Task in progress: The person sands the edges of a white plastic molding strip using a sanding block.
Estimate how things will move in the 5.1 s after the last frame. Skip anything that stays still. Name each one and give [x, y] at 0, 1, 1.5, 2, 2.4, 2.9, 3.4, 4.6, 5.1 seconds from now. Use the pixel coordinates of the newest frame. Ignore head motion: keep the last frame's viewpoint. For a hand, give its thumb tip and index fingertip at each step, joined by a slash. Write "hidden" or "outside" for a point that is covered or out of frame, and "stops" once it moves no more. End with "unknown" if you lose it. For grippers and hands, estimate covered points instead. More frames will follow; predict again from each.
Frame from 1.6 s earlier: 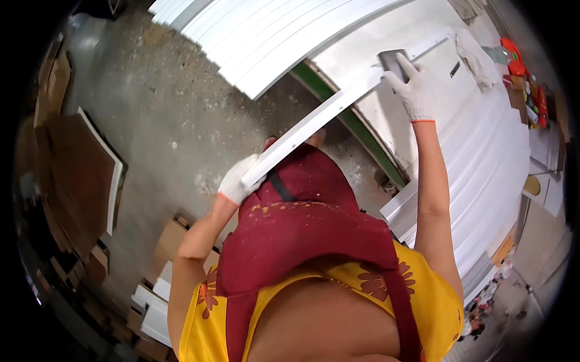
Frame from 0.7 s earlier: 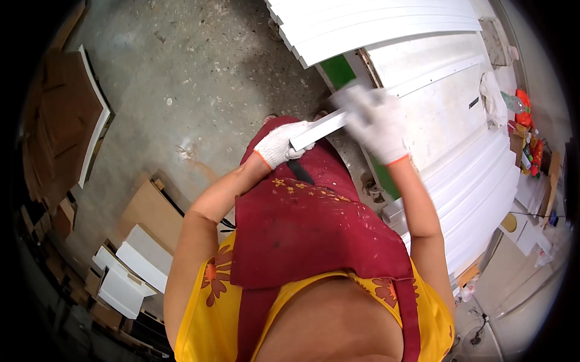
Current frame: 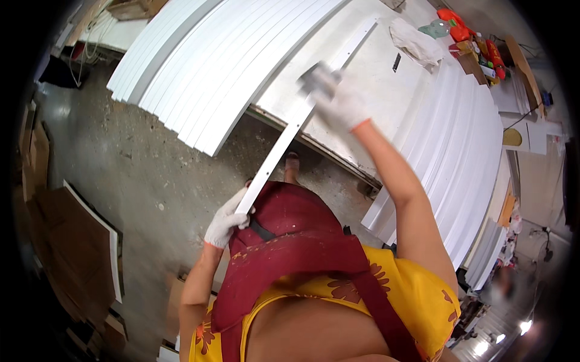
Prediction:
long white molding strip: [299, 116] [287, 126] [283, 133] [281, 138] [290, 129] [281, 136] [274, 132] [255, 154] [249, 162]
gray sanding block: [316, 81] [365, 28] [270, 150] [336, 35] [316, 71] [309, 99] [255, 156] [205, 229] [220, 233]
left hand: [246, 217]/[251, 190] [205, 241]/[215, 231] [208, 237]/[220, 235] [207, 242]/[221, 239] [206, 226]/[223, 227] [210, 218]/[237, 212] [202, 216]/[227, 202] [210, 221]/[223, 208] [203, 218]/[218, 207]
right hand: [311, 99]/[313, 71] [360, 32]/[370, 24] [281, 154]/[277, 139] [333, 44]/[338, 29] [315, 80]/[315, 60] [302, 119]/[305, 89] [264, 176]/[251, 146] [226, 240]/[199, 229] [241, 243]/[211, 232]

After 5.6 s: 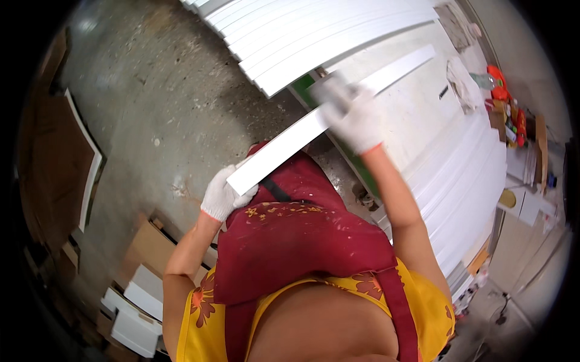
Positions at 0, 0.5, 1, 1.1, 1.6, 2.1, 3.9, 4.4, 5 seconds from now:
long white molding strip: [319, 120] [326, 109] [320, 108] [319, 108] [313, 100] [312, 105] [327, 107] [335, 103] [344, 81]
gray sanding block: [332, 93] [314, 113] [429, 53] [413, 58] [426, 60] [391, 63] [239, 172] [244, 174] [333, 90]
left hand: [233, 163]/[256, 161] [214, 175]/[232, 175] [208, 178]/[220, 176] [209, 179]/[220, 176] [199, 174]/[210, 176] [204, 170]/[216, 179] [266, 168]/[265, 160] [252, 164]/[262, 163] [272, 168]/[278, 133]
right hand: [323, 111]/[327, 84] [308, 130]/[313, 110] [423, 54]/[431, 52] [407, 64]/[416, 57] [419, 63]/[429, 57] [382, 75]/[390, 56] [250, 189]/[233, 171] [252, 185]/[248, 178] [330, 106]/[333, 96]

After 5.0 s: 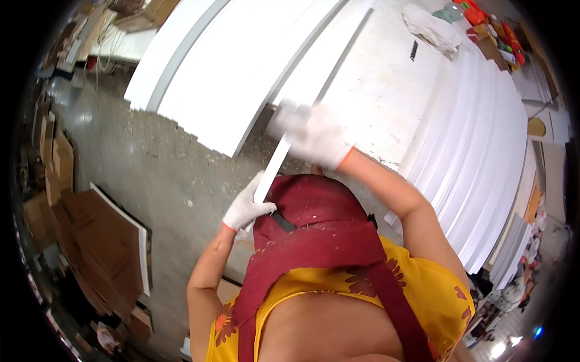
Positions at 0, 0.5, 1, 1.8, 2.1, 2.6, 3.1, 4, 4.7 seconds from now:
long white molding strip: [306, 98] [296, 138] [289, 143] [293, 145] [297, 138] [291, 145] [284, 158] [289, 148] [289, 163]
gray sanding block: [286, 120] [352, 47] [352, 33] [365, 26] [270, 161] [377, 54] [280, 137] [374, 45] [379, 57]
left hand: [271, 206]/[267, 173] [250, 257]/[254, 241] [245, 252]/[252, 237] [251, 227]/[263, 219] [270, 208]/[277, 194] [245, 230]/[245, 202] [249, 233]/[254, 211] [255, 230]/[255, 218] [254, 226]/[246, 211]
right hand: [291, 137]/[289, 126] [346, 63]/[350, 41] [346, 42]/[354, 26] [359, 31]/[369, 20] [271, 177]/[276, 168] [376, 65]/[383, 52] [288, 155]/[288, 148] [373, 51]/[376, 37] [377, 67]/[381, 59]

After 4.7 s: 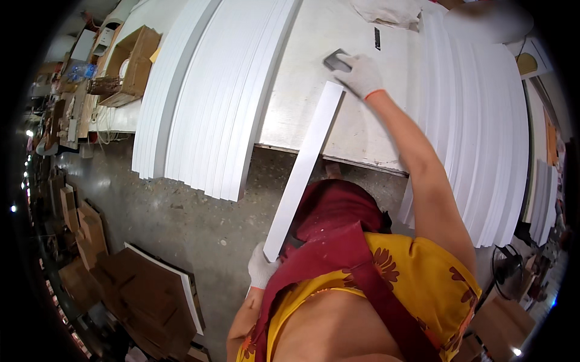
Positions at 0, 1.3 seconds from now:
long white molding strip: [295, 190] [285, 173]
gray sanding block: [337, 62] [344, 112]
left hand: [279, 256]/[268, 245] [277, 246]/[278, 224]
right hand: [338, 73]/[339, 62] [341, 126]/[350, 108]

